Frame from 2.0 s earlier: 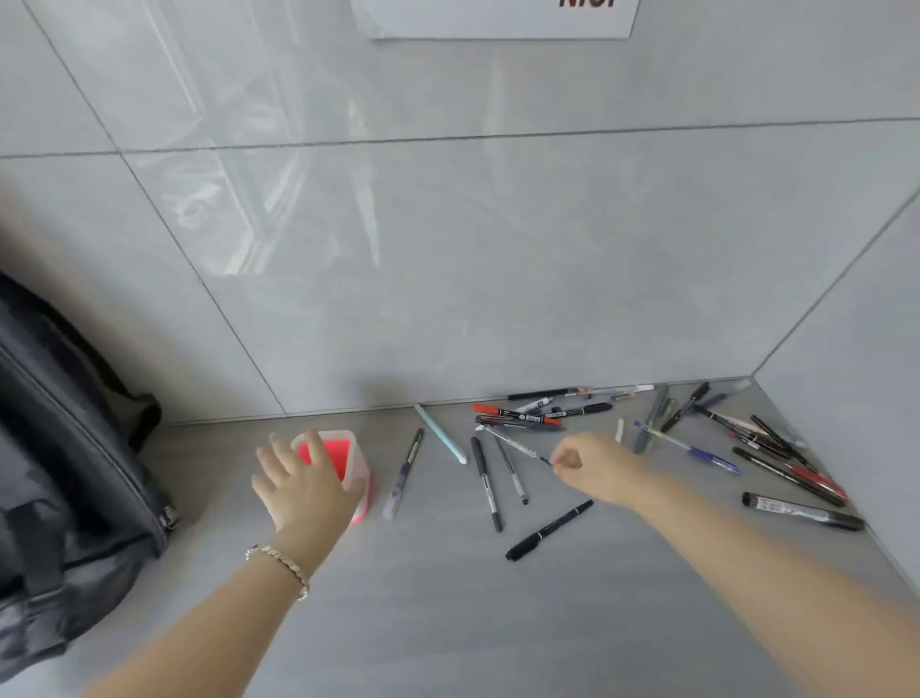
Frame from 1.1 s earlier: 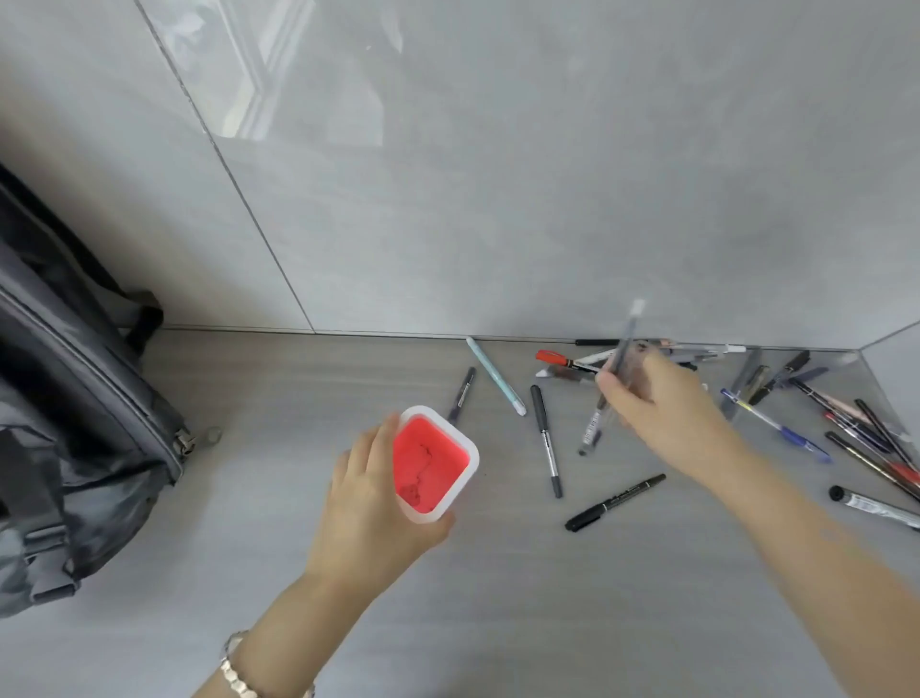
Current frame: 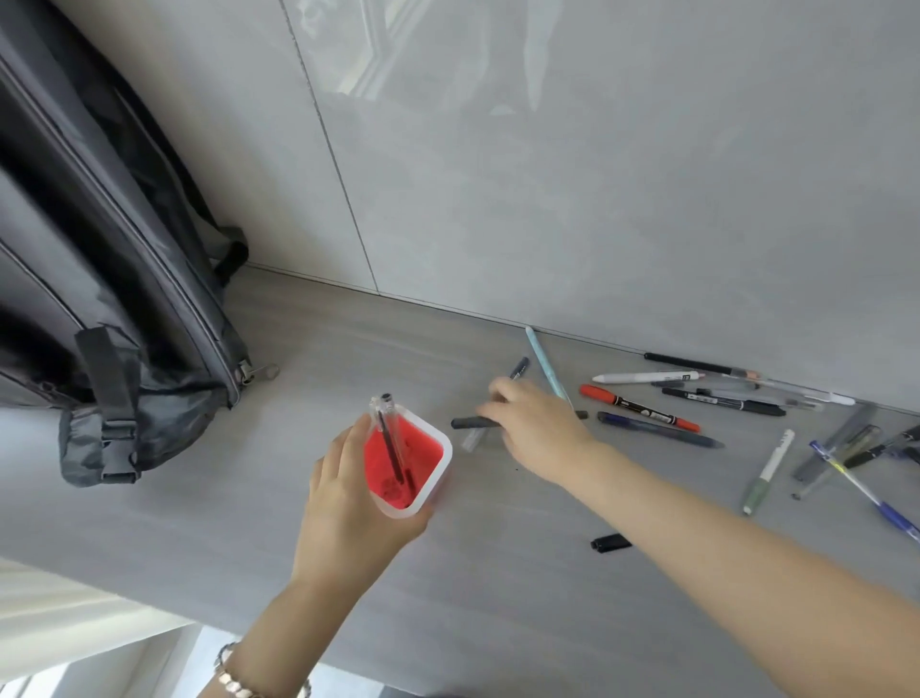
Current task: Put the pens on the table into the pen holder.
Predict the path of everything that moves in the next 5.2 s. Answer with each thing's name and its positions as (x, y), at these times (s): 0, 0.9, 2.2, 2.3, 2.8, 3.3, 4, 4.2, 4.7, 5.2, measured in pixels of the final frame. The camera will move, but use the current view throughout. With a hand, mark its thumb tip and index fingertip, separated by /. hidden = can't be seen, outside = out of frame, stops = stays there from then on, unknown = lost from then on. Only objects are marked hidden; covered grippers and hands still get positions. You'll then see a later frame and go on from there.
red and white pen holder: (405, 463) (585, 518) (641, 525) (669, 538) (796, 529) (768, 521) (780, 528) (770, 532) (791, 567) (785, 562)
blue-gray gel pen: (500, 400) (571, 471) hidden hidden hidden hidden hidden hidden hidden hidden
black twin-tip marker: (615, 543) (615, 543) (704, 481) (678, 508) (748, 501) hidden hidden hidden hidden hidden
dark blue gel pen: (658, 430) (658, 430) (657, 500) hidden hidden hidden hidden hidden hidden hidden
light blue pen: (548, 366) (548, 366) (548, 366) (548, 366) (548, 366) (546, 383) (587, 385) (543, 365) (744, 458) (716, 440)
red and black twin-tip marker: (640, 409) (640, 409) (640, 409) (640, 409) (640, 409) (640, 409) (631, 403) (614, 390) (725, 484) (684, 484)
left hand: (437, 507)/(380, 408) (580, 547)/(553, 457) (654, 562)/(609, 449) (668, 554)/(630, 451) (716, 584)/(716, 426) (550, 428)/(562, 408) (617, 399)/(603, 401) (601, 381)/(602, 381) (811, 485)/(828, 489) (767, 469)/(801, 473)
right hand: (509, 413)/(484, 403) (572, 512)/(624, 456) (665, 465)/(698, 435) (647, 493)/(649, 460) (674, 586)/(748, 489) (680, 558)/(746, 502) (682, 553)/(759, 504) (682, 553)/(748, 499) (678, 552)/(743, 505) (683, 552)/(746, 511)

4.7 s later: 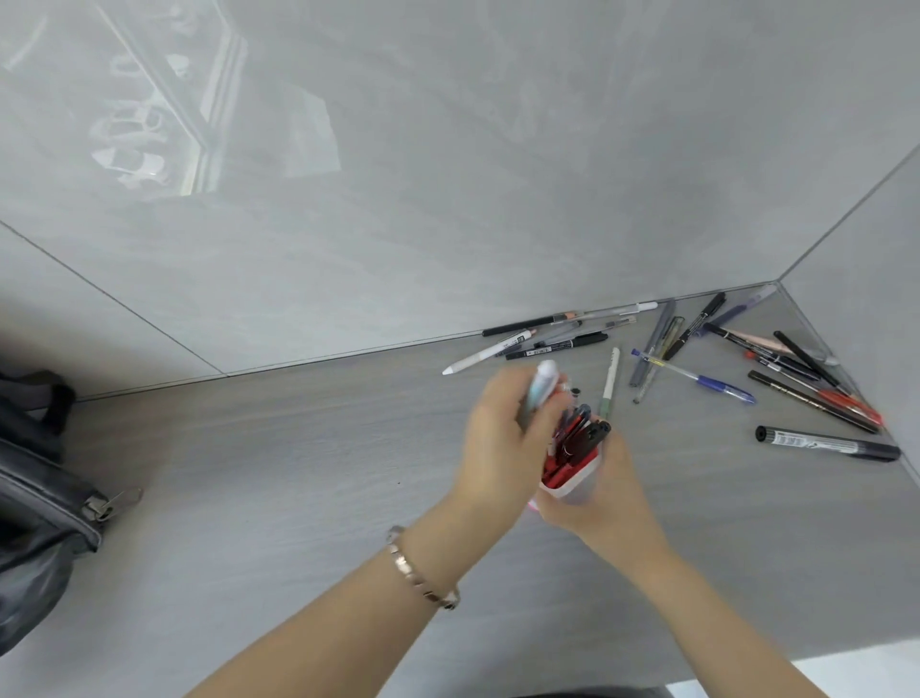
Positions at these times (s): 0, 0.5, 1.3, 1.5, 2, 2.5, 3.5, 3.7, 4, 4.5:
red and white pen holder: (569, 468) (567, 467) (571, 421) (571, 417) (568, 422) (541, 462) (551, 465) (611, 456) (710, 433) (700, 436)
white marker pen: (487, 353) (487, 353) (511, 344) (529, 354) (465, 324) (484, 441) (640, 410) (669, 404) stops
clear pen with black end: (549, 335) (549, 335) (549, 335) (537, 321) (491, 271) (514, 460) hidden hidden hidden hidden
black twin-tip marker: (556, 345) (556, 345) (556, 345) (556, 345) (556, 345) (556, 345) (556, 345) (556, 345) (556, 345) (530, 399)
clear gel pen: hidden hidden hidden (596, 348) (596, 348) (596, 348) (596, 348) (596, 348) (596, 348) (565, 380)
left hand: (564, 394)/(572, 393) (550, 394)/(557, 387) (521, 342)/(499, 339) (537, 353)/(521, 346) (476, 322)/(484, 307) (508, 431)/(515, 412) (525, 448)/(529, 412) (521, 395)/(542, 368) (583, 377)/(578, 341) (531, 402)/(525, 386)
right hand: (526, 493)/(564, 429) (532, 491)/(570, 433) (549, 464)/(588, 395) (551, 468)/(590, 399) (547, 465)/(586, 396) (512, 497)/(539, 435) (511, 500)/(539, 436) (586, 504)/(623, 433) (666, 465)/(713, 415) (668, 475)/(708, 426)

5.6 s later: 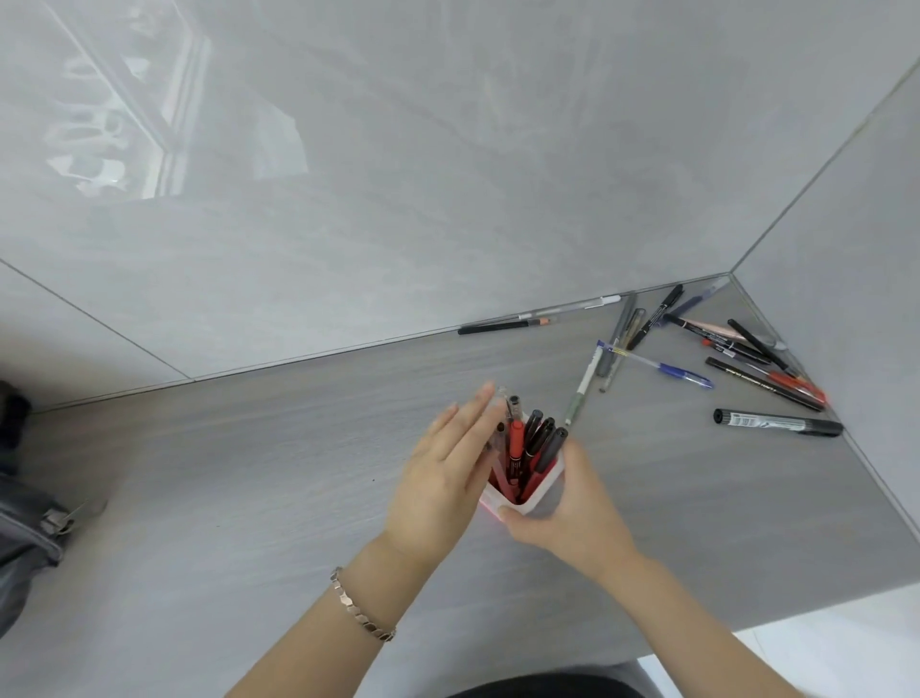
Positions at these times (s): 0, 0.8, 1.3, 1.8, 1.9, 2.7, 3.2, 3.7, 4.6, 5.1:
red and white pen holder: (522, 475) (657, 406) (649, 401) (532, 454) (507, 463) (505, 473) (505, 473) (494, 456) (451, 438) (455, 438)
black pencil: (503, 325) (516, 321) (462, 378) (378, 465) (370, 482) (476, 438) hidden hidden hidden hidden
translucent pen with white cap: (569, 307) (569, 307) (561, 328) (407, 333) (391, 342) (554, 450) (537, 451) stops
blue-capped ballpoint pen: (655, 364) (655, 364) (655, 364) (655, 364) (655, 364) (655, 364) (646, 361) (639, 359) (577, 362) (556, 331)
white and green pen: (582, 389) (582, 389) (582, 389) (582, 389) (582, 389) (582, 389) (582, 389) (582, 389) (573, 396) (560, 322)
left hand: (486, 440)/(497, 396) (512, 337)/(519, 311) (521, 350)/(520, 334) (393, 388)/(413, 388) (385, 402)/(406, 405) (474, 402)/(481, 362) (504, 459)/(444, 383) (521, 486)/(443, 390) (474, 466)/(418, 399) (475, 466)/(421, 409)
right hand: (495, 510)/(523, 439) (636, 440)/(666, 395) (622, 446)/(659, 401) (521, 506)/(545, 445) (493, 512)/(523, 444) (531, 449)/(534, 416) (655, 389)/(653, 364) (661, 375)/(651, 363) (573, 370)/(582, 365) (543, 301)/(547, 280)

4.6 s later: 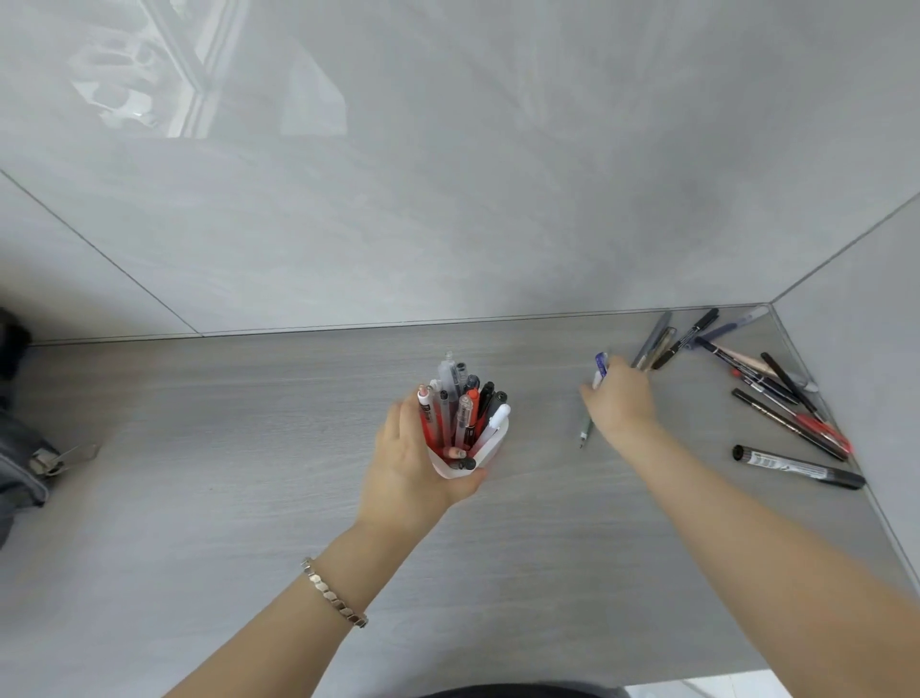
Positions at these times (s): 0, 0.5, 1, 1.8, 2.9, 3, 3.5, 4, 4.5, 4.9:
red and white pen holder: (463, 436) (465, 437) (456, 434) (584, 440) (586, 437) (586, 437) (586, 437) (586, 437) (586, 437) (571, 428)
blue-capped ballpoint pen: (599, 374) (599, 346) (595, 368) (588, 397) stops
white and green pen: (592, 410) (615, 340) hidden hidden hidden hidden hidden hidden hidden hidden
thick whiteboard marker: (798, 466) (798, 466) (798, 466) (790, 468) (784, 427) (769, 422) (601, 358) (770, 392) (623, 388) (620, 397)
black pens with gold lettering: (788, 425) (788, 425) (788, 425) (788, 425) (758, 432) (747, 431) (598, 422) (607, 430) hidden hidden
left hand: (486, 471)/(436, 393) (486, 471)/(437, 403) (489, 472)/(437, 418) (639, 479)/(601, 421) (679, 458)/(618, 346) (670, 432)/(644, 361) (574, 401)/(605, 397) (576, 400)/(585, 366) (592, 405)/(588, 353) (630, 454)/(563, 356)
right hand: (595, 383)/(604, 379) (592, 312)/(605, 292) (478, 399)/(476, 370) (839, 505)/(831, 487) (796, 463)/(810, 475) (792, 456)/(797, 467) (615, 388)/(622, 377) (774, 389)/(786, 388) (614, 398)/(613, 367) (602, 395)/(597, 392)

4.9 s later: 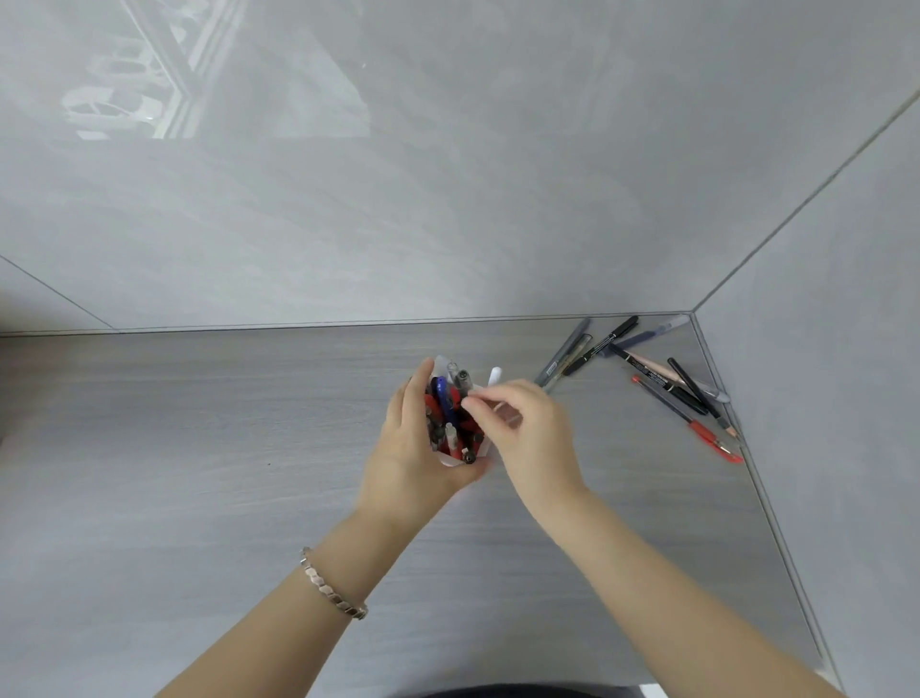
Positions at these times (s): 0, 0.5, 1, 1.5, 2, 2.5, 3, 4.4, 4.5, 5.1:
pair of gray translucent pens: (563, 355) (551, 373) (556, 371) (598, 359) (504, 371) (482, 399) (495, 408) hidden hidden hidden
black twin-tip marker: (601, 345) (601, 345) (601, 345) (601, 345) (601, 345) (601, 345) (587, 354) (455, 385) (478, 370) (517, 388)
slim black pens: (660, 377) (660, 377) (660, 377) (660, 377) (660, 377) (660, 377) (660, 377) (472, 422) (469, 414) hidden
right hand: (464, 398)/(462, 395) (548, 341)/(570, 329) (551, 362)/(578, 334) (581, 361)/(586, 352) (490, 380)/(511, 309) (491, 403)/(474, 389) (585, 358)/(596, 335) (439, 402)/(473, 399) (469, 373)/(476, 381) (507, 399)/(529, 335)

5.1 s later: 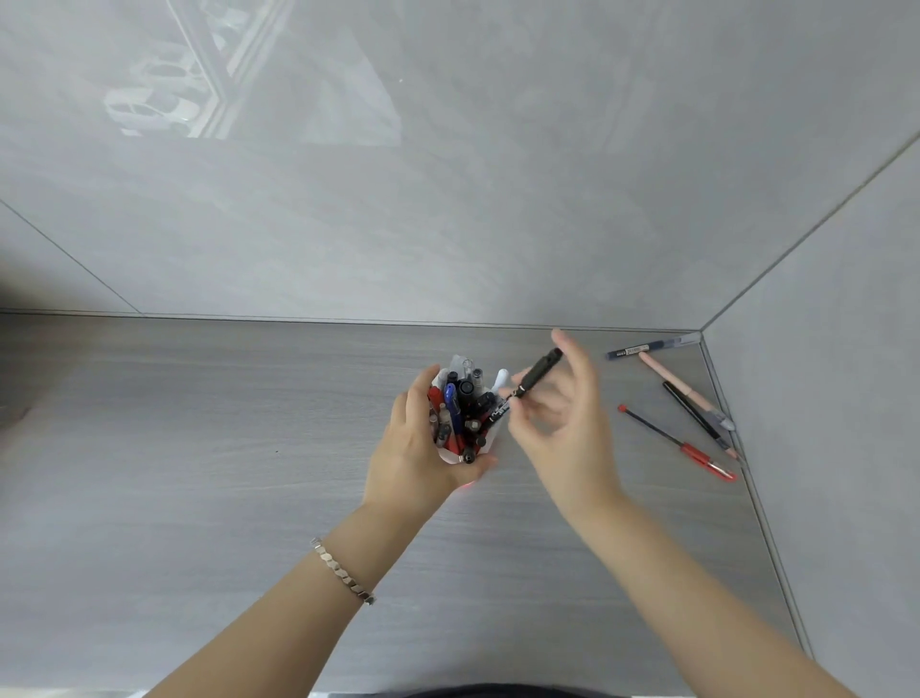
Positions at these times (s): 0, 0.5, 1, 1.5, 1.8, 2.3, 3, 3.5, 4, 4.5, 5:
red and white pen holder: (464, 423) (462, 422) (467, 427) (478, 430) (473, 447) (473, 448) (470, 449) (460, 433) (474, 424) (461, 401) (427, 400)
black twin-tip marker: (520, 389) (485, 407) hidden hidden hidden hidden hidden hidden hidden hidden hidden
red-capped pen: (677, 442) (677, 442) (675, 437) (646, 431) (622, 415) (539, 433) hidden hidden (506, 390) stops
black pencil: (700, 419) (700, 419) (698, 419) (655, 444) (594, 466) (519, 466) hidden hidden hidden hidden hidden
pink pen with gray cap: (686, 391) (686, 391) (686, 391) (686, 391) (686, 391) (686, 391) (686, 391) (686, 391) (682, 384) (652, 345) (617, 386)
navy pen with translucent cap: (653, 345) (653, 345) (653, 345) (653, 345) (653, 345) (653, 345) (653, 345) (653, 345) (653, 345) (643, 347) (587, 394)
left hand: (497, 462)/(441, 366) (496, 457)/(438, 366) (494, 458)/(436, 366) (509, 447)/(465, 348) (493, 408)/(488, 370) (483, 405)/(482, 383) (480, 423)/(472, 357) (501, 474)/(439, 367) (497, 458)/(458, 367) (483, 435)/(438, 345) (452, 433)/(400, 347)
right hand: (510, 399)/(534, 337) (519, 441)/(501, 396) (690, 472)/(693, 460) (664, 469)/(654, 441) (603, 437)/(589, 392) (540, 438)/(536, 420) (497, 402)/(491, 405) (481, 359)/(473, 354) (662, 403)/(666, 377) (684, 364)/(654, 332) (603, 416)/(607, 422)

